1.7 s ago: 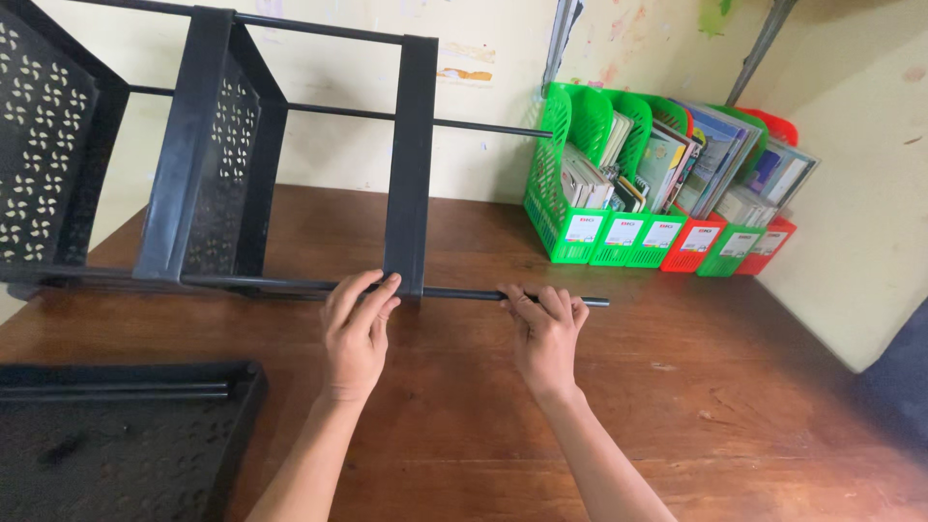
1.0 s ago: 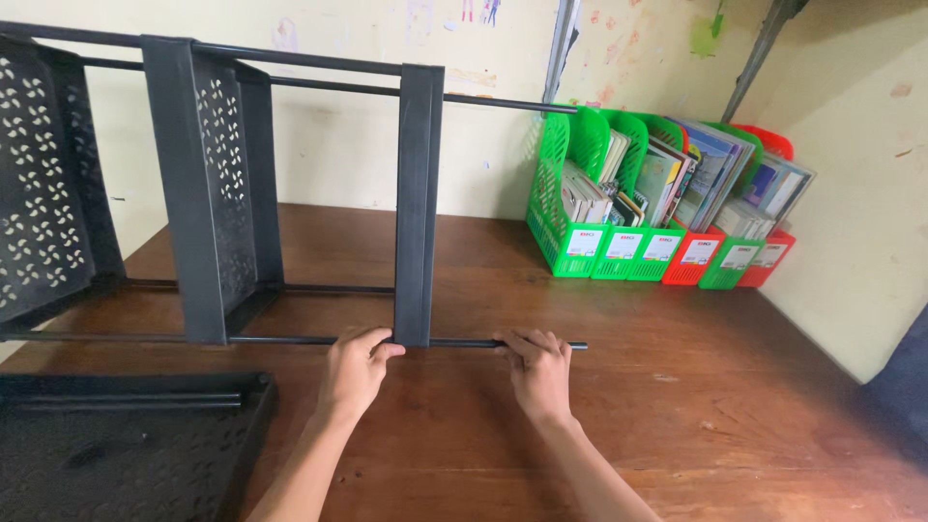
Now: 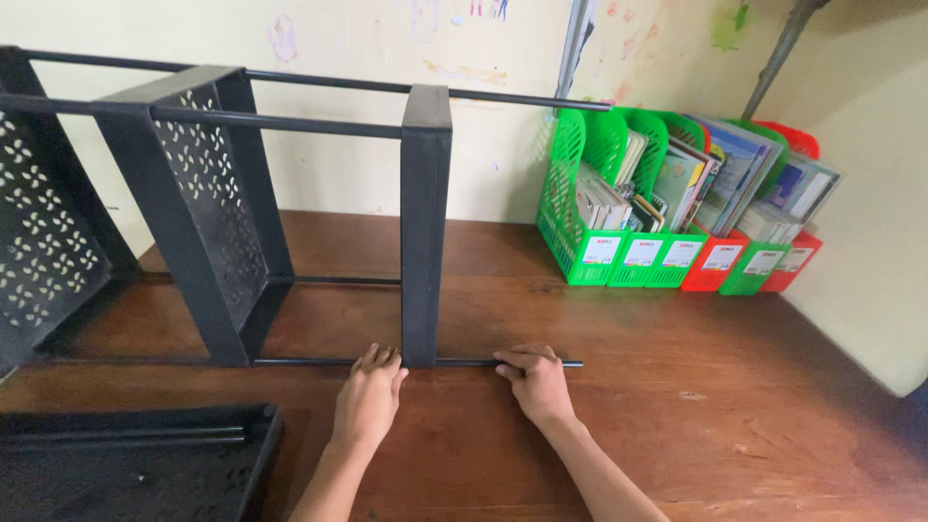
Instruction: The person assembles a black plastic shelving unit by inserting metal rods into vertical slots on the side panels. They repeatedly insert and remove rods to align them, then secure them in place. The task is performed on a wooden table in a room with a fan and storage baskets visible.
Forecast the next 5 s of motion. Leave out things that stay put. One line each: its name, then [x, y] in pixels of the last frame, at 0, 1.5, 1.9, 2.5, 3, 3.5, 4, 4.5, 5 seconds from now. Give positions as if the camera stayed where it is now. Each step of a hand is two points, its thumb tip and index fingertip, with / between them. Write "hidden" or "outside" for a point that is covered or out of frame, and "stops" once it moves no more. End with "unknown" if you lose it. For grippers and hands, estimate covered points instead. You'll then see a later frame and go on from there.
black plastic shelving unit: [210, 218] [157, 212] [185, 173] [214, 249] [232, 261] [222, 259] [226, 260] [215, 267] [215, 270]
black metal rod: [528, 100] [534, 61] [588, 71] [551, 227] [540, 267] [537, 263] [539, 265] [550, 289] [548, 288]
left hand: [403, 366]/[396, 351] [401, 243]/[384, 184] [415, 246]/[397, 230] [397, 362]/[397, 349] [393, 369]/[390, 360] [390, 353]/[388, 348] [458, 280]/[454, 238] [451, 321]/[454, 244] [452, 303]/[445, 243]
right hand: [502, 367]/[499, 350] [433, 235]/[444, 180] [454, 266]/[461, 232] [437, 370]/[437, 353] [441, 373]/[434, 365] [448, 361]/[451, 350] [479, 289]/[476, 248] [460, 297]/[468, 281] [469, 304]/[468, 284]

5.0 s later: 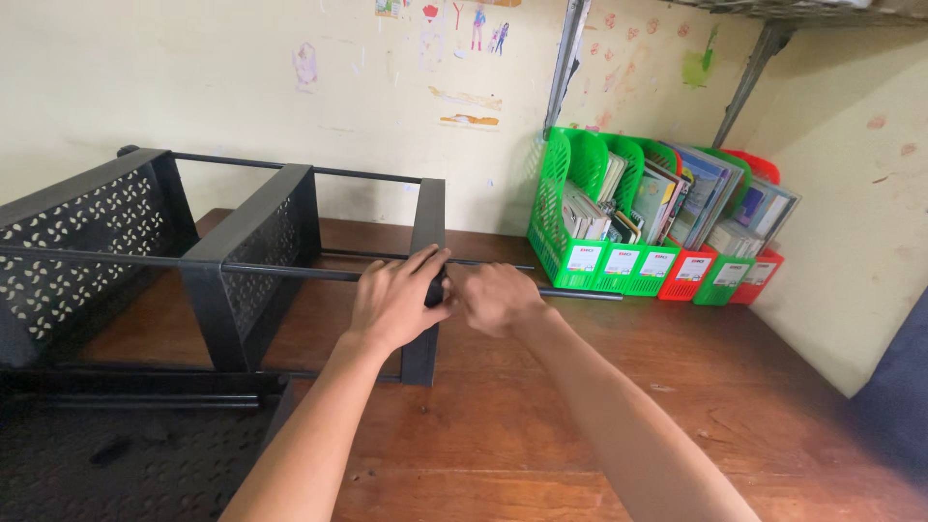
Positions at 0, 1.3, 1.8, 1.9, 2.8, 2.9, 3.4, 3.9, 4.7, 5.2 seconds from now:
left hand: [446, 300]/[440, 251] [445, 304]/[436, 252] [434, 308]/[434, 271] [433, 307]/[434, 269] [429, 298]/[433, 266] [430, 299]/[433, 267] [443, 296]/[441, 280] stops
right hand: [459, 302]/[459, 286] [439, 271]/[468, 298] [486, 302]/[500, 294] [479, 297]/[499, 296] [475, 277]/[500, 296] [472, 272]/[498, 298] [481, 276]/[498, 289] [546, 300]/[562, 293] [538, 281]/[559, 289] [556, 286]/[578, 311]

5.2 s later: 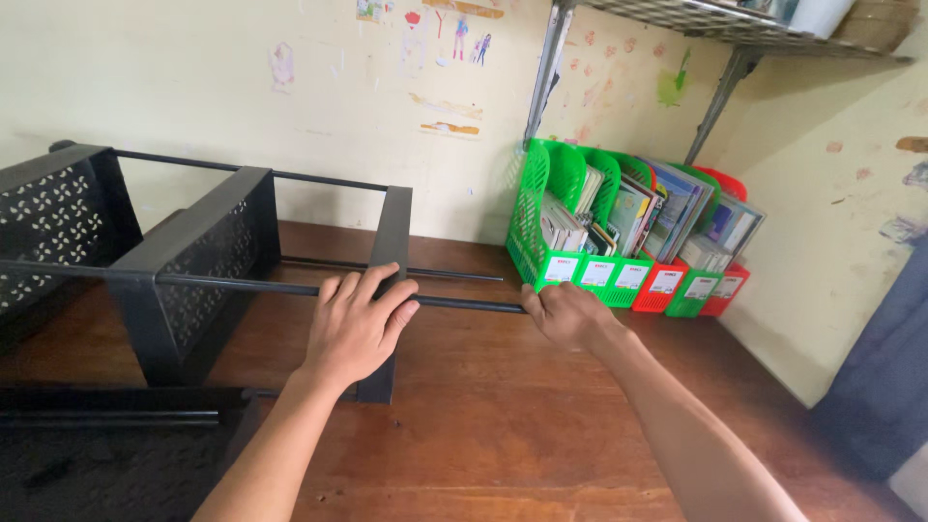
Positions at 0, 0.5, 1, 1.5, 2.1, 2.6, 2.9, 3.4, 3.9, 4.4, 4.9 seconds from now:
left hand: [412, 300]/[407, 285] [414, 323]/[401, 268] [407, 337]/[397, 268] [404, 341]/[396, 270] [410, 335]/[402, 271] [403, 328]/[402, 271] [402, 325]/[400, 270] [401, 326]/[401, 271] [402, 332]/[411, 288] [401, 334]/[407, 293] [400, 332]/[405, 294]
right hand: [531, 294]/[552, 318] [458, 318]/[471, 298] [390, 303]/[423, 298] [386, 299]/[414, 285] [397, 307]/[416, 284] [452, 310]/[468, 297] [469, 311]/[472, 306] [465, 301]/[468, 301] [470, 303]/[469, 300] [466, 323]/[473, 304] [508, 321]/[541, 318]

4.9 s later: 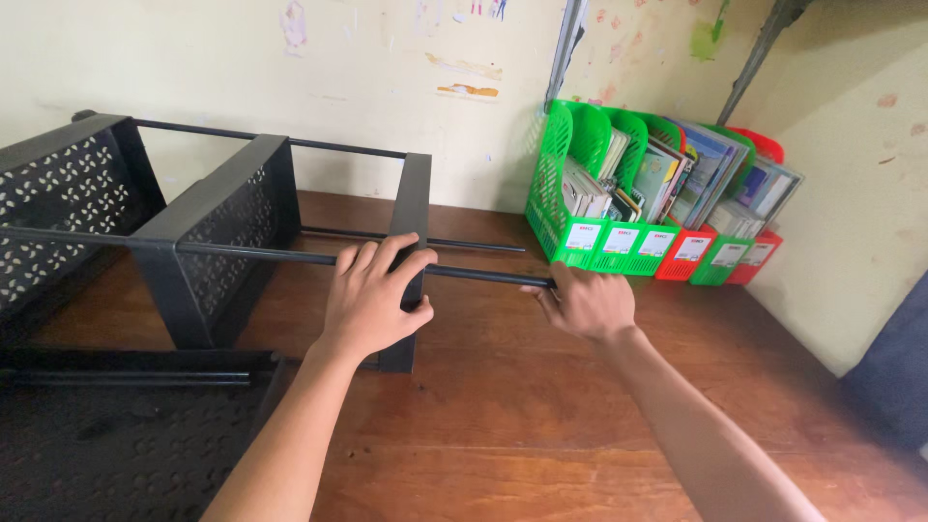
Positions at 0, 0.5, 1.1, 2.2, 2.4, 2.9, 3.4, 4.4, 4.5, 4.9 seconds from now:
black metal rod: [516, 278] [515, 272] [514, 277] [516, 274] [517, 284] [512, 326] [456, 344] [454, 351] [458, 343] [479, 320]
left hand: [422, 298]/[427, 260] [422, 300]/[427, 259] [422, 301]/[431, 258] [424, 297]/[421, 239] [423, 295]/[422, 238] [439, 336]/[413, 282] [354, 333]/[365, 334] [364, 345]/[374, 342] [372, 346]/[379, 341] [439, 391]/[431, 378]
right hand: [529, 289]/[562, 286] [542, 283]/[560, 277] [547, 301]/[561, 292] [548, 265]/[561, 266] [552, 305]/[565, 298] [541, 338]/[555, 339] [492, 351]/[506, 338] [490, 353]/[479, 339] [484, 350]/[476, 335] [464, 354]/[459, 343]

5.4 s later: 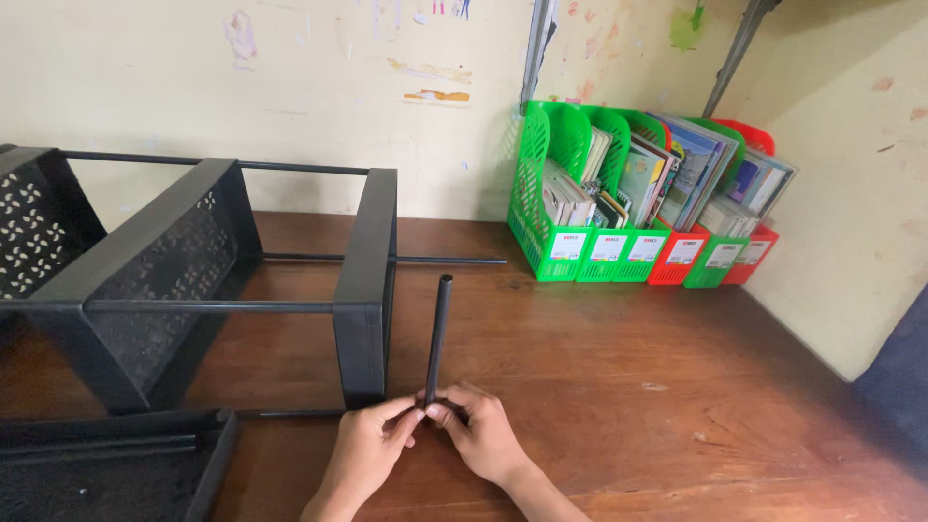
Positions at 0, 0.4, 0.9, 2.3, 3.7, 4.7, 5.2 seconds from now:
black metal rod: [438, 341] [430, 353] [377, 393] [467, 395] [384, 381] [411, 401] [412, 412]
left hand: [420, 414]/[423, 395] [419, 407]/[418, 388] [267, 369]/[317, 363] [384, 443]/[381, 422] [365, 397]/[363, 371] [337, 428]/[333, 409] [334, 432]/[332, 413]
right hand: [431, 409]/[425, 395] [432, 411]/[428, 396] [455, 403]/[445, 385] [475, 399]/[469, 378] [458, 415]/[443, 389] [488, 399]/[494, 371] [488, 407]/[492, 380]

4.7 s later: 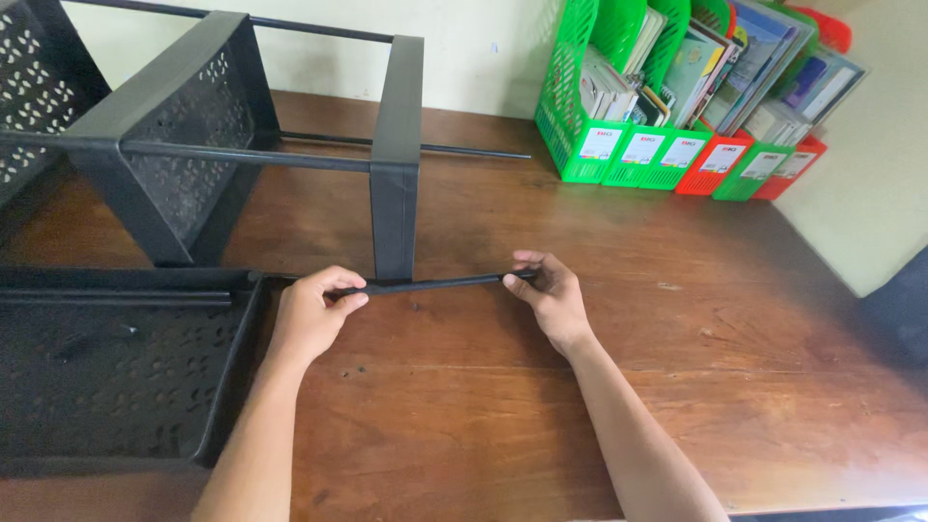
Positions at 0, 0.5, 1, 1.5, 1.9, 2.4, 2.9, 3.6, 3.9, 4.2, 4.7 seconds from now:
black metal rod: [434, 283] [434, 292] [499, 274] [484, 256] [334, 293] [32, 343] [29, 301] [71, 303] [55, 304] [65, 320] [65, 320]
left hand: [363, 301]/[359, 284] [360, 304]/[358, 288] [421, 332]/[418, 313] [427, 328]/[423, 305] [290, 280]/[287, 255] outside outside [18, 326]/outside outside [65, 260]/[64, 256] [386, 257]/[364, 235]
right hand: [509, 285]/[515, 261] [508, 293]/[513, 269] [452, 303]/[445, 284] [435, 317]/[432, 306] [412, 335]/[409, 315] [224, 362]/[206, 329] [177, 314]/[172, 293] [200, 313]/[201, 293] [182, 304]/[191, 289] [226, 272]/[230, 263] [450, 270]/[452, 261]

